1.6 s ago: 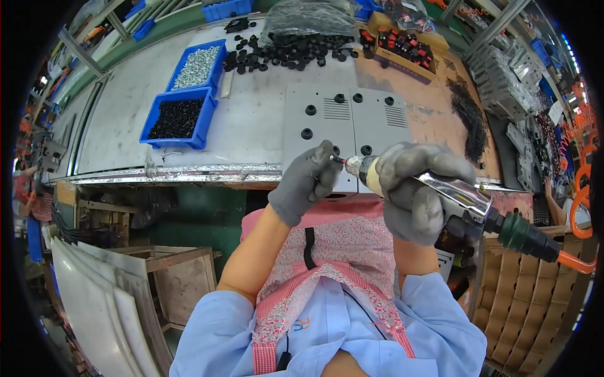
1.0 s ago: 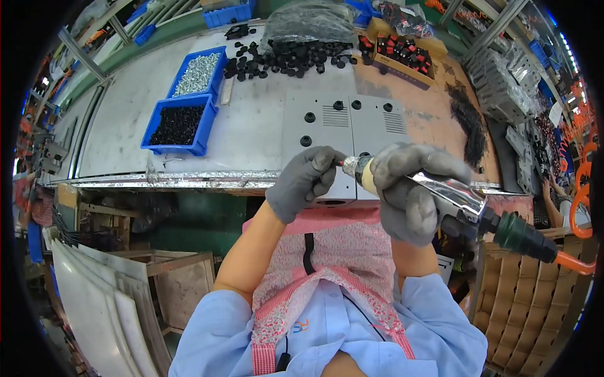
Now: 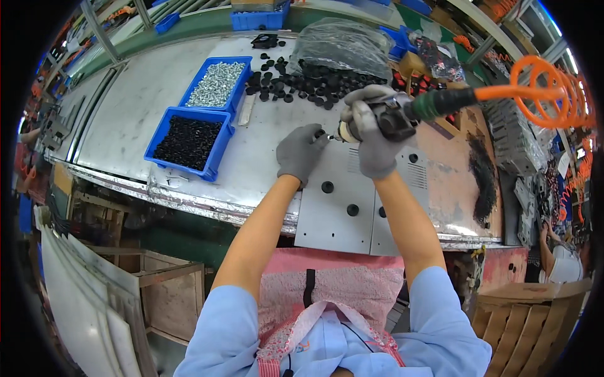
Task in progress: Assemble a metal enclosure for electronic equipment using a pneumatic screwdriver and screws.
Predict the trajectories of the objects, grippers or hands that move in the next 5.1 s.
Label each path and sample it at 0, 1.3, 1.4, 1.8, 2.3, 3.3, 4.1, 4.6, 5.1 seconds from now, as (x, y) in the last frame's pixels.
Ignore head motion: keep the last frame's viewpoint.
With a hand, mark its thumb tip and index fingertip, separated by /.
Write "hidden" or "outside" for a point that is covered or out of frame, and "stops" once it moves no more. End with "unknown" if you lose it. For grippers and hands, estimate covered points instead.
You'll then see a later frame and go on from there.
pneumatic screwdriver: (396, 118) (489, 283) (496, 290) (495, 313) (500, 318) (494, 231) (420, 114) (483, 206) (511, 294)
handful of silver screws: hidden (302, 147) (314, 164) (359, 231) (369, 241) hidden hidden hidden (371, 194)
black rubber foot: (373, 159) (373, 159) (373, 159) (373, 159) (373, 159) (367, 148) (372, 146) (372, 145) (381, 152)
left hand: (326, 139)/(319, 130) (291, 128)/(307, 127) (306, 146)/(322, 146) (364, 210)/(376, 214) (380, 218)/(381, 241) (368, 155)/(364, 143) (374, 151)/(368, 145) (371, 142)/(365, 133) (370, 177)/(382, 181)
right hand: (357, 104)/(362, 93) (457, 273)/(479, 243) (470, 286)/(492, 250) (468, 311)/(502, 278) (475, 329)/(507, 284) (468, 207)/(478, 183) (394, 109)/(396, 100) (448, 188)/(460, 171) (498, 290)/(514, 254)

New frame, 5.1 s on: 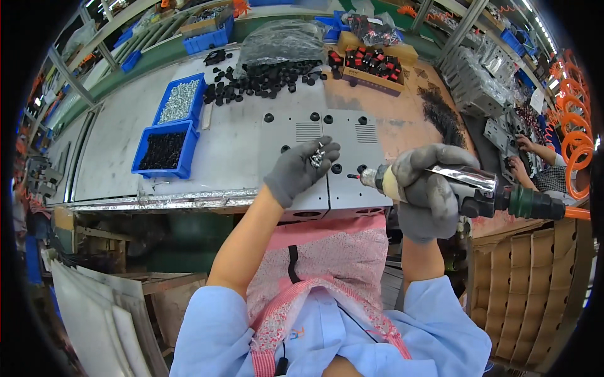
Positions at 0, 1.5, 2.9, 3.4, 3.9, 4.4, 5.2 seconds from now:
pneumatic screwdriver: (462, 190) (441, 146) (470, 194) (474, 210) (469, 210) (480, 183) (403, 83)
handful of silver screws: (318, 156) hidden (309, 120) (349, 183) hidden hidden hidden
black rubber foot: (328, 119) (319, 109) (328, 117) stops
left hand: (311, 140)/(325, 141) (327, 113)/(321, 108) (293, 99)/(309, 102) (353, 160)/(362, 165) (367, 161)/(372, 175) (365, 125)/(357, 114) (373, 126)/(366, 123)
right hand: (441, 189)/(444, 147) (408, 131)/(415, 106) (443, 192)/(455, 160) (450, 214)/(465, 174) (446, 209)/(464, 177) (459, 182)/(471, 146) (384, 81)/(387, 77)

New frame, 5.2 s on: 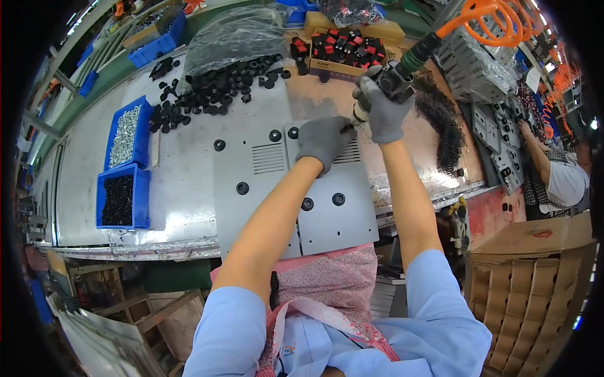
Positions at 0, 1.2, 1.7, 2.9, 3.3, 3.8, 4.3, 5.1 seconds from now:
pneumatic screwdriver: (393, 81) (478, 320) (462, 337) (472, 286) (449, 249) (457, 247) (471, 309) (456, 325)
handful of silver screws: hidden (338, 227) hidden hidden hidden hidden (341, 234) (326, 260)
black rubber foot: (339, 199) (339, 199) (339, 199) (374, 225) (374, 228) (374, 223) hidden hidden
black rubber foot: (347, 127) (351, 143) stops
left hand: (354, 133)/(346, 128) (333, 204)/(350, 205) (338, 219)/(359, 232) (373, 233)/(370, 220) (373, 234)/(370, 222) (376, 229)/(373, 216) (335, 215)/(357, 215) (336, 231)/(346, 247)
right hand: (365, 80)/(370, 74) (455, 323)/(483, 281) (430, 338)/(460, 298) (450, 268)/(463, 245) (417, 229)/(427, 215) (427, 229)/(437, 217) (448, 307)/(468, 266) (429, 329)/(455, 282)

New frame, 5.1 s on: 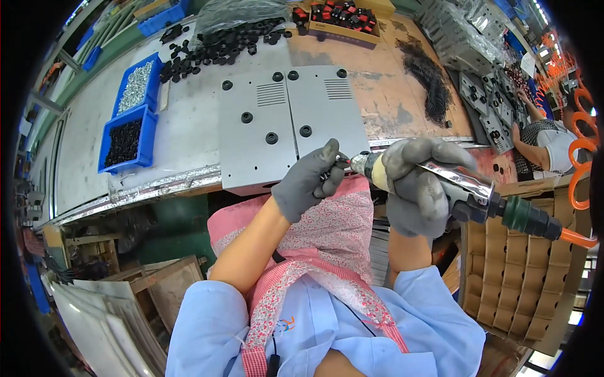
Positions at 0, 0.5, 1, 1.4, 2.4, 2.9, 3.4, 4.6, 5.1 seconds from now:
pneumatic screwdriver: (459, 188) (454, 190) (446, 181) (385, 150) (423, 176) (415, 183) (410, 183) (341, 147) (389, 163)
handful of silver screws: (324, 176) hidden hidden hidden (292, 167) hidden hidden hidden (251, 152)
black rubber foot: (272, 138) (272, 138) (272, 138) (272, 138) (272, 138) (272, 138) (272, 138) (289, 164) (274, 169)
black rubber foot: (305, 131) (305, 131) (314, 153) (311, 165) hidden hidden hidden hidden (276, 172)
left hand: (332, 143)/(342, 166) (328, 142)/(338, 153) (314, 158)/(309, 150) (312, 174)/(309, 163) (280, 142)/(305, 143) (291, 155)/(308, 173) (285, 151)/(298, 157) (296, 176)/(292, 162) (254, 136)/(268, 132)
right hand: (432, 189)/(445, 147) (427, 199)/(447, 151) (417, 183)/(425, 135) (335, 150)/(350, 124) (378, 179)/(396, 131) (361, 187)/(386, 139) (365, 186)/(390, 139) (291, 154)/(293, 132) (348, 168)/(360, 118)

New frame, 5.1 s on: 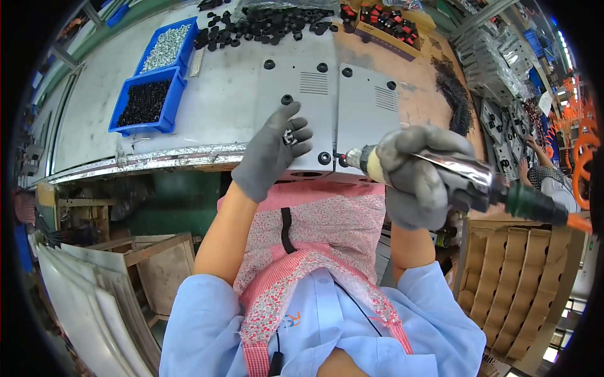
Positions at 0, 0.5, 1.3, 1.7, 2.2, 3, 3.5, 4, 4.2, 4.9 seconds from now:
pneumatic screwdriver: (455, 177) (460, 195) (464, 204) (431, 190) (323, 136) (363, 158) (411, 202) (358, 230) (381, 237) (370, 261)
handful of silver screws: (289, 137) (322, 172) hidden hidden hidden hidden hidden hidden (350, 193) hidden
black rubber foot: (287, 100) (287, 100) (287, 100) (263, 137) (264, 158) (278, 163) (282, 165) stops
left hand: (298, 121)/(308, 120) (322, 150)/(342, 155) (298, 113)/(284, 103) (268, 143)/(263, 130) (271, 167)/(266, 150) (283, 168)/(278, 154) (300, 132)/(321, 172) (353, 175)/(358, 202) (352, 165)/(370, 184) (352, 195)/(357, 196)
right hand: (422, 174)/(434, 132) (417, 191)/(441, 151) (431, 209)/(452, 161) (390, 195)/(403, 143) (273, 141)/(277, 112) (308, 165)/(317, 122) (384, 211)/(390, 169) (348, 248)/(369, 209) (367, 254)/(390, 221) (362, 278)/(377, 247)

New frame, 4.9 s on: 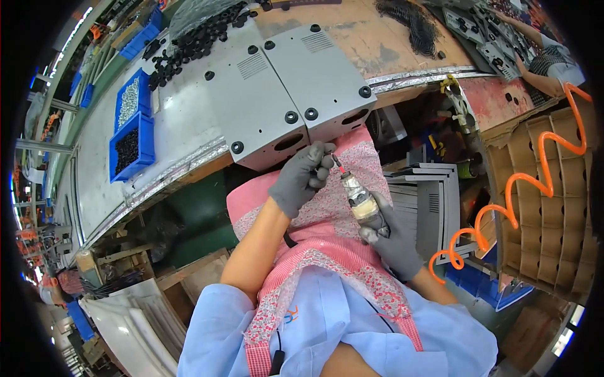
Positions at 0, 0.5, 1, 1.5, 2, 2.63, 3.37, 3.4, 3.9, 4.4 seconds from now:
pneumatic screwdriver: (368, 213) (362, 211) (360, 213) (356, 211) (354, 211) (350, 187) (343, 180) (343, 181) (334, 201) (323, 210)
handful of silver screws: hidden hidden hidden hidden hidden (308, 177) (297, 173) (296, 173) (287, 171) (281, 178)
left hand: (319, 149)/(330, 149) (321, 151)/(334, 151) (315, 139)/(332, 157) (316, 139)/(332, 157) (313, 138)/(328, 154) (304, 155)/(315, 156) (306, 154)/(315, 158) (304, 154)/(313, 158) (282, 148)/(293, 147) (271, 152)/(286, 154)
right hand: (363, 234)/(373, 194) (358, 232)/(368, 194) (355, 233)/(364, 197) (354, 228)/(359, 193) (356, 223)/(356, 196) (346, 203)/(356, 172) (336, 194)/(350, 166) (336, 193)/(350, 165) (331, 217)/(339, 183) (320, 226)/(326, 195)

